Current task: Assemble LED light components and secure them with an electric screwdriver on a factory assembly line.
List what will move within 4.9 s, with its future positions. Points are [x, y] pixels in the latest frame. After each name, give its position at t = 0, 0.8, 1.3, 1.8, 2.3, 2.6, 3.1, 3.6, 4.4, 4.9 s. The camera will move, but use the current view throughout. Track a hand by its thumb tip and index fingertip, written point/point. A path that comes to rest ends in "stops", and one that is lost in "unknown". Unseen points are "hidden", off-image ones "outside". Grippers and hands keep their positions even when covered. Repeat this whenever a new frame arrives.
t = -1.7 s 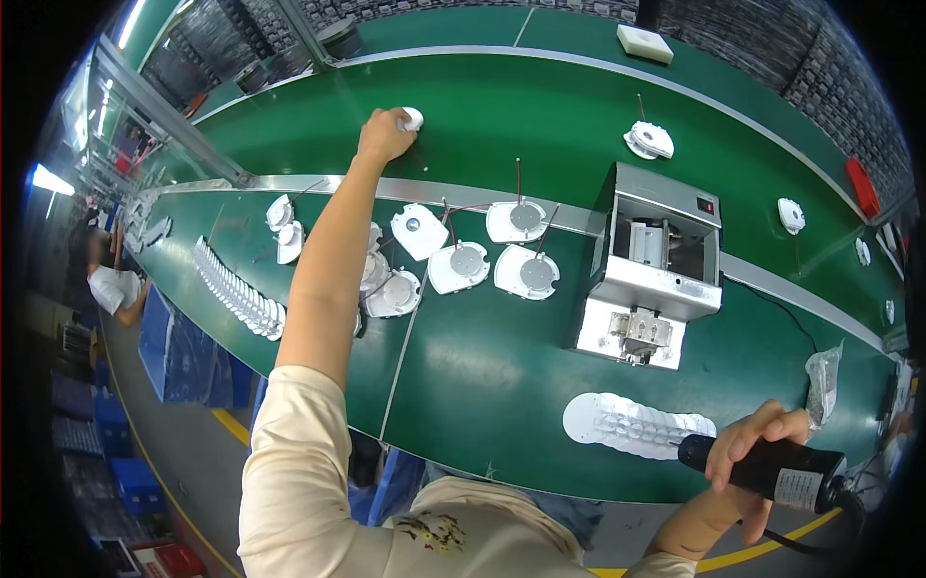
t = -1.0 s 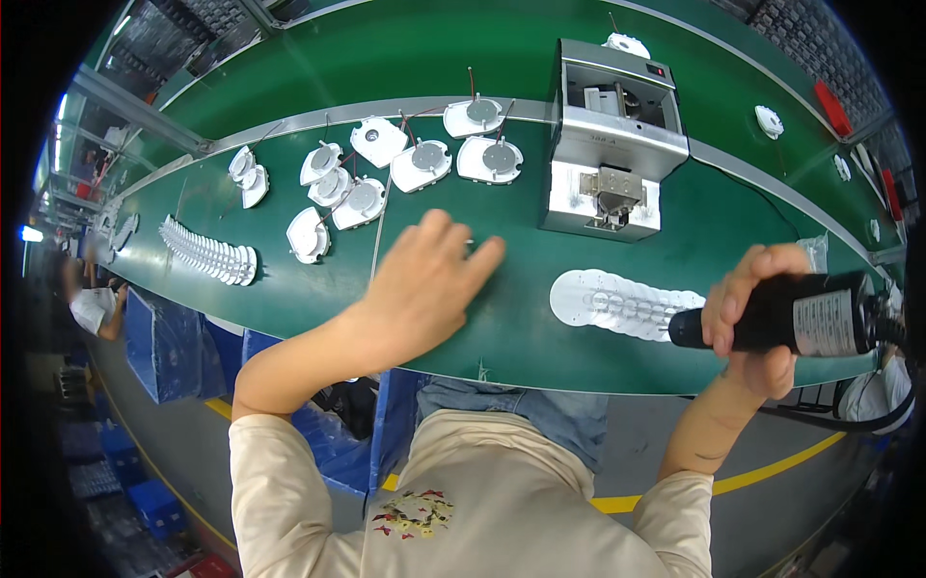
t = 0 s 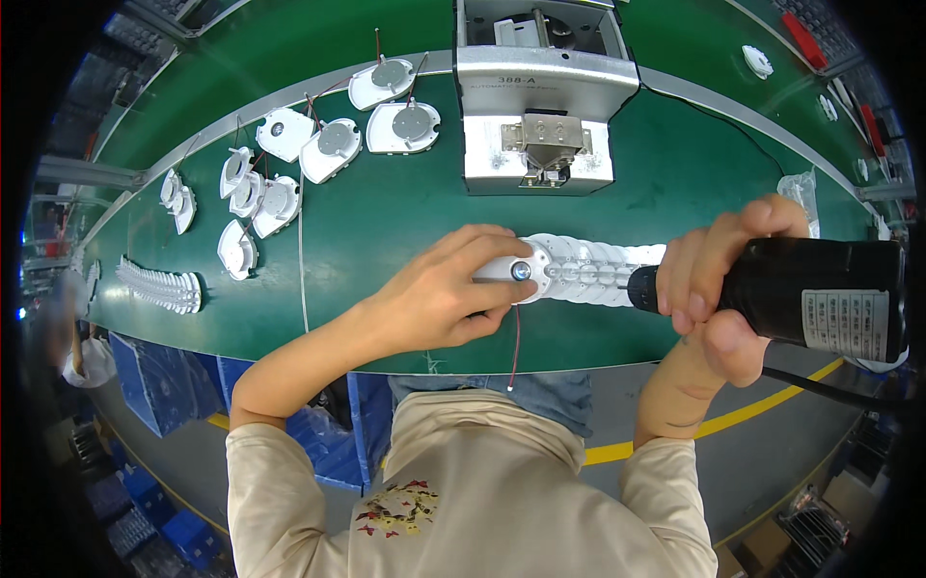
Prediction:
black electric screwdriver: [781, 293] [715, 71] [655, 190] [629, 246] [722, 94] [672, 39] [622, 279] [630, 316] [754, 378] [757, 370]
white LED module with red wire: [515, 270] [480, 261] [468, 260] [470, 261] [471, 263] [470, 264] [471, 265] [454, 265] outside outside
white LED module with red wire: [402, 127] [402, 127] [402, 127] [402, 127] [402, 127] [402, 127] [402, 127] [402, 127] [425, 144] [398, 236]
left hand: [497, 304]/[528, 288] [495, 306]/[510, 292] [503, 306]/[515, 294] [506, 308]/[517, 299] [502, 306]/[516, 294] [501, 307]/[515, 294] [510, 306]/[511, 300] [482, 314]/[505, 293] [425, 182]/[439, 136] [382, 225]/[408, 200]
right hand: [720, 332]/[753, 184] [677, 41]/outside [613, 207]/[645, 75] [535, 251]/[576, 172] [696, 70]/outside [606, 44]/outside [562, 288]/[635, 209] [525, 326]/[595, 251] [671, 379]/[737, 313] [669, 371]/[732, 304]

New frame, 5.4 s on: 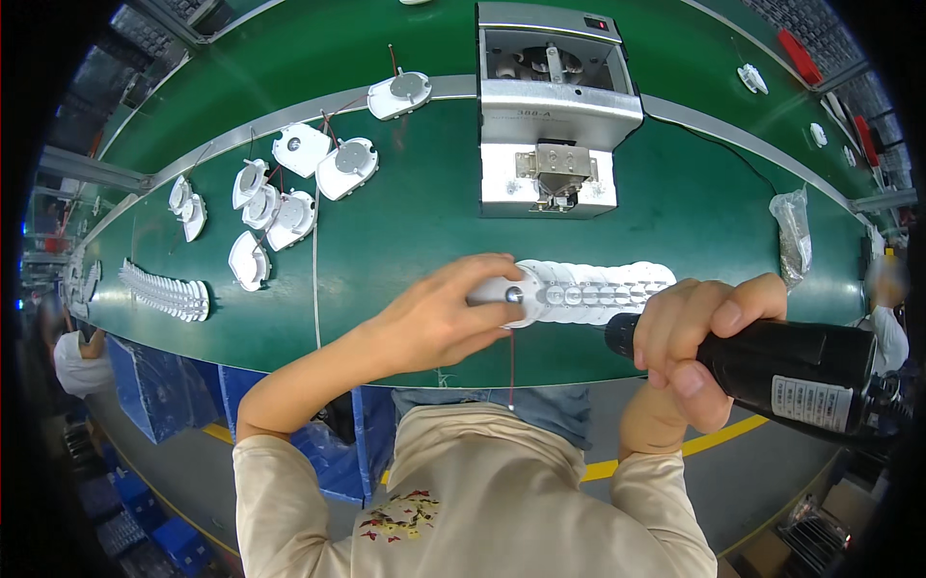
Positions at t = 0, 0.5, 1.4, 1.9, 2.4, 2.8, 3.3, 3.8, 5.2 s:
black electric screwdriver: [752, 364] [759, 288] [693, 142] [671, 267] [678, 238] [679, 93] [658, 312] [638, 364] [739, 350]
white LED module with red wire: [511, 295] [534, 289] [525, 292] [526, 293] [524, 293] [524, 292] [521, 292] [514, 290] [392, 12]
white LED module with red wire: [399, 94] [399, 94] [399, 94] [399, 94] [399, 94] [399, 94] [399, 94] [399, 94] [402, 69]
left hand: [495, 331]/[516, 314] [519, 324]/[536, 312] [522, 328]/[528, 320] [527, 330]/[531, 323] [524, 332]/[533, 321] [526, 329]/[531, 320] [531, 328]/[530, 322] [517, 333]/[529, 322] [418, 96]/[419, 56]
right hand: [674, 371]/[734, 312] [731, 316]/[782, 220] [644, 145]/[654, 53] [607, 273]/[667, 212] [628, 256]/[672, 166] [628, 96]/[625, 12] [611, 325]/[682, 265] [552, 352]/[608, 313] [671, 357]/[717, 299]

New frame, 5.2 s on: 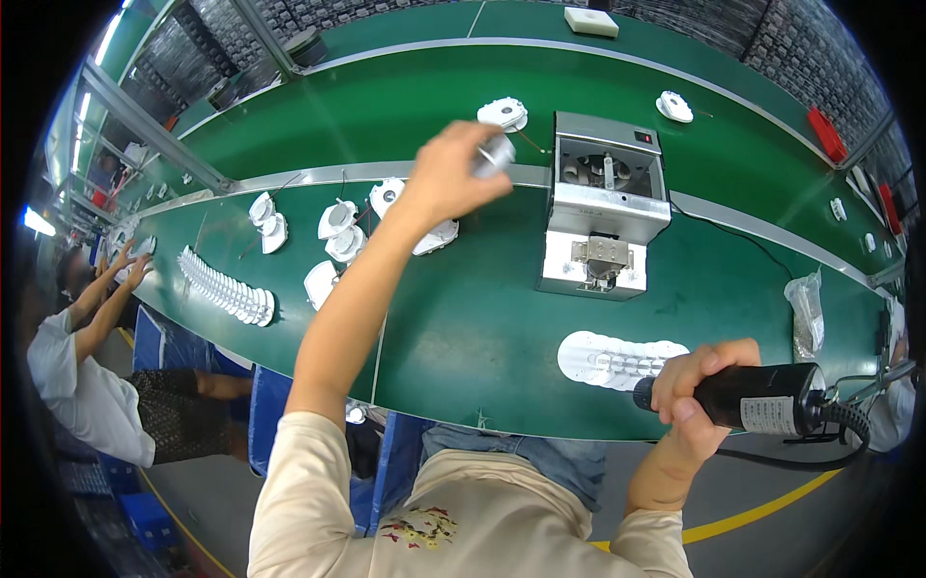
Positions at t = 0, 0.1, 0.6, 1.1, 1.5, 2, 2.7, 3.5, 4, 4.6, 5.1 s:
black electric screwdriver: [731, 396] [734, 394] [731, 392] [741, 391] [741, 390] [746, 298] [684, 300] [688, 290] [684, 273] [645, 398] [733, 398]
white LED module with red wire: [489, 155] [426, 142] [482, 334] [513, 351] [581, 353] [582, 356] [564, 362] [565, 362] [564, 362] [566, 364] [506, 310]
left hand: [498, 179]/[502, 144] [424, 138]/[437, 110] [501, 348]/[510, 310] [493, 380]/[515, 359] [551, 380]/[579, 375] [567, 383]/[576, 377] [556, 390]/[557, 384] [551, 388]/[560, 382] [555, 388]/[558, 383] [553, 392]/[557, 386] [489, 340]/[510, 316]
right hand: [677, 400]/[715, 357] [678, 399]/[719, 357] [684, 402]/[723, 356] [679, 399]/[717, 356] [678, 402]/[718, 353] [725, 287]/[757, 213] [658, 307]/[683, 243] [664, 287]/[702, 218] [660, 274]/[681, 215] [588, 399]/[634, 366] [701, 422]/[761, 371]

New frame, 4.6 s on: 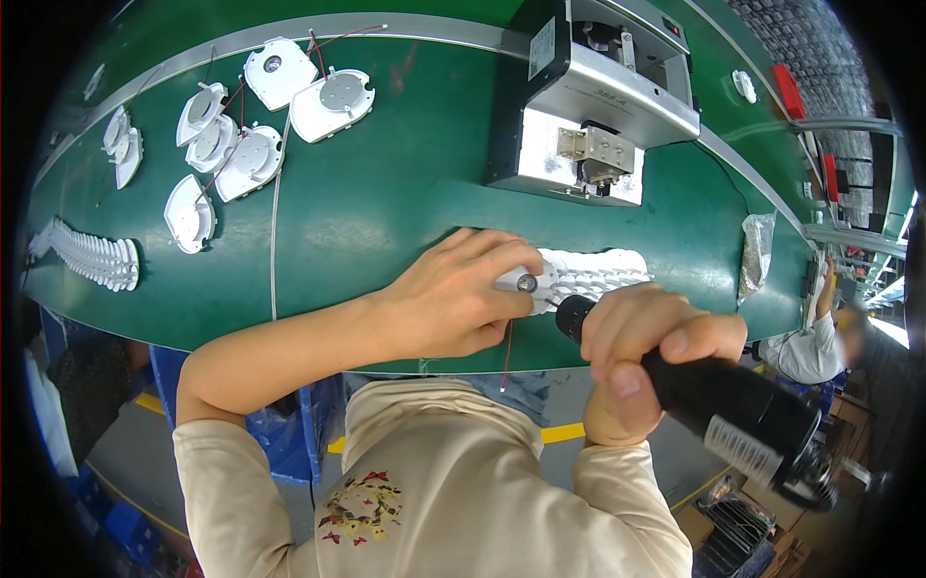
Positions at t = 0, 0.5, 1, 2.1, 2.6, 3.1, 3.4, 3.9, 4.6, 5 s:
black electric screwdriver: [694, 387] [769, 385] [760, 396] [765, 395] [765, 386] [815, 231] [785, 153] [735, 287] [774, 262] [775, 149]
white LED module with red wire: [524, 283] [430, 214] [702, 98] stops
white LED module with red wire: [331, 104] [331, 104] [336, 115] [502, 272] [537, 290] [531, 283] stops
left hand: [505, 317]/[512, 312] [424, 260]/[455, 227] [333, 147]/[339, 98] [460, 304]/[498, 288] [510, 319]/[535, 310] [510, 311]/[521, 303] [512, 312]/[521, 305] [511, 312]/[520, 307] [506, 312]/[521, 305] [509, 321]/[520, 307]
right hand: [606, 373]/[682, 342] [733, 405]/[799, 363] [702, 412]/[752, 369] [702, 406]/[757, 366] [700, 400]/[763, 363] [805, 211]/[840, 136] [734, 120]/[763, 68] [680, 281]/[732, 220] [748, 251]/[799, 172] [724, 124]/[747, 65]

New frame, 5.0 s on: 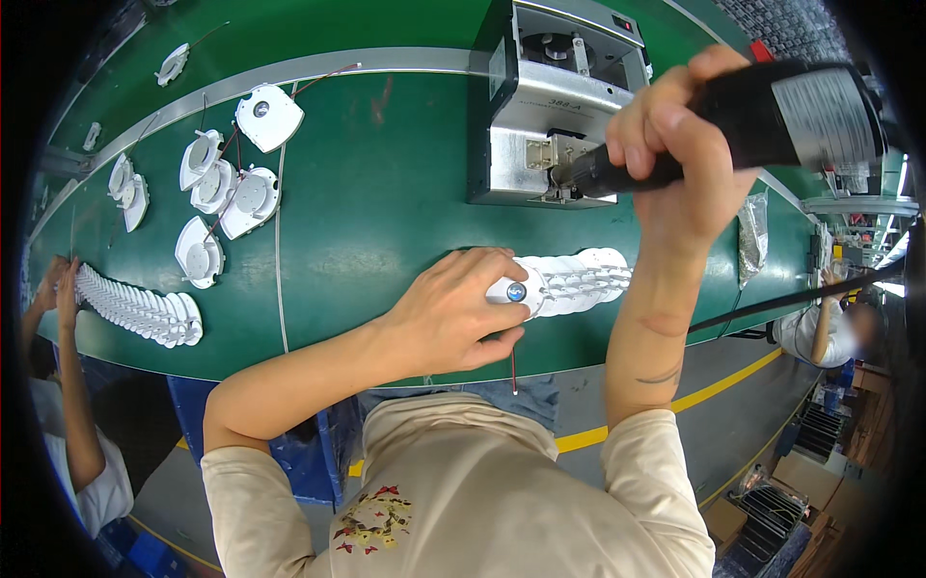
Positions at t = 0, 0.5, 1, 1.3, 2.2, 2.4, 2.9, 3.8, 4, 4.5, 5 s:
black electric screwdriver: [731, 127] [691, 315] [682, 346] [752, 348] [761, 367] [763, 369] [758, 313] [762, 350] [762, 360] [761, 344] [780, 265]
white LED module with red wire: [514, 290] [516, 291] [514, 290] [401, 231] [661, 83] stops
white LED module with red wire: [172, 64] [172, 64] [172, 64] [172, 64] [172, 64] [172, 64] [259, 5] [441, 256] [489, 321] [531, 298] [526, 292]
left hand: [506, 331]/[515, 316] [510, 329]/[516, 318] [491, 326]/[517, 311] [399, 259]/[403, 223] [510, 327]/[520, 290] [515, 321]/[532, 274] [281, 3]/outside [349, 322]/[399, 260] [467, 341]/[494, 300] [505, 327]/[533, 315] [507, 323]/[531, 309]
right hand: [675, 113]/[691, 49] [622, 324]/[681, 269] [585, 345]/[646, 297] [705, 362]/[768, 305] [697, 374]/[746, 324] [699, 379]/[750, 328] [712, 317]/[745, 270] [714, 347]/[758, 291] [711, 357]/[756, 303] [705, 346]/[749, 281] [759, 264]/[808, 171]

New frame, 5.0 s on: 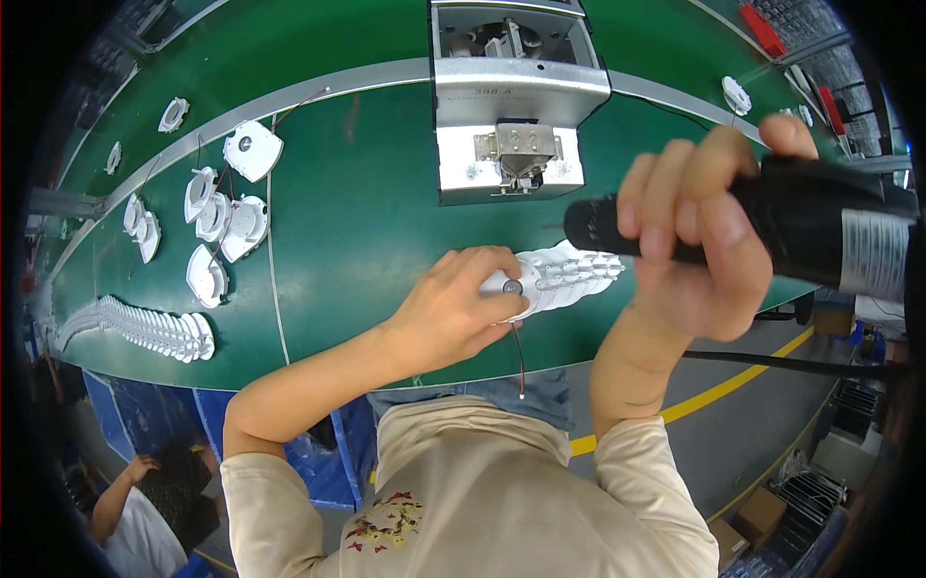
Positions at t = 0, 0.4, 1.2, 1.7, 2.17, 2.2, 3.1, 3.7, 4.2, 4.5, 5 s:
black electric screwdriver: [752, 220] [693, 80] [665, 277] [716, 123] [678, 264] [679, 284] [734, 343] [743, 352] [749, 353] [743, 365] [753, 357]
white LED module with red wire: [508, 288] [494, 288] [489, 288] [487, 288] [486, 289] [486, 290] [450, 298] outside stops
white LED module with red wire: [174, 114] [174, 114] [174, 114] [174, 114] [174, 114] [174, 114] [174, 114] [296, 42] [238, 201] [344, 301] [535, 332]
left hand: [498, 321]/[518, 305] [496, 323]/[512, 309] [498, 322]/[515, 309] [497, 323]/[510, 309] [498, 323]/[513, 310] [499, 323]/[515, 309] [461, 332]/[491, 297] [307, 44]/[294, 13] [289, 182]/[281, 179] [391, 260]/[341, 224] [494, 336]/[510, 314]
right hand: [724, 222]/[768, 92] [623, 69]/outside [571, 276]/[630, 215] [664, 101]/[702, 11] [622, 264]/[671, 167] [622, 290]/[674, 196] [681, 376]/[762, 292] [661, 364]/[717, 304] [679, 361]/[733, 310] [661, 382]/[713, 320] [682, 372]/[737, 311]

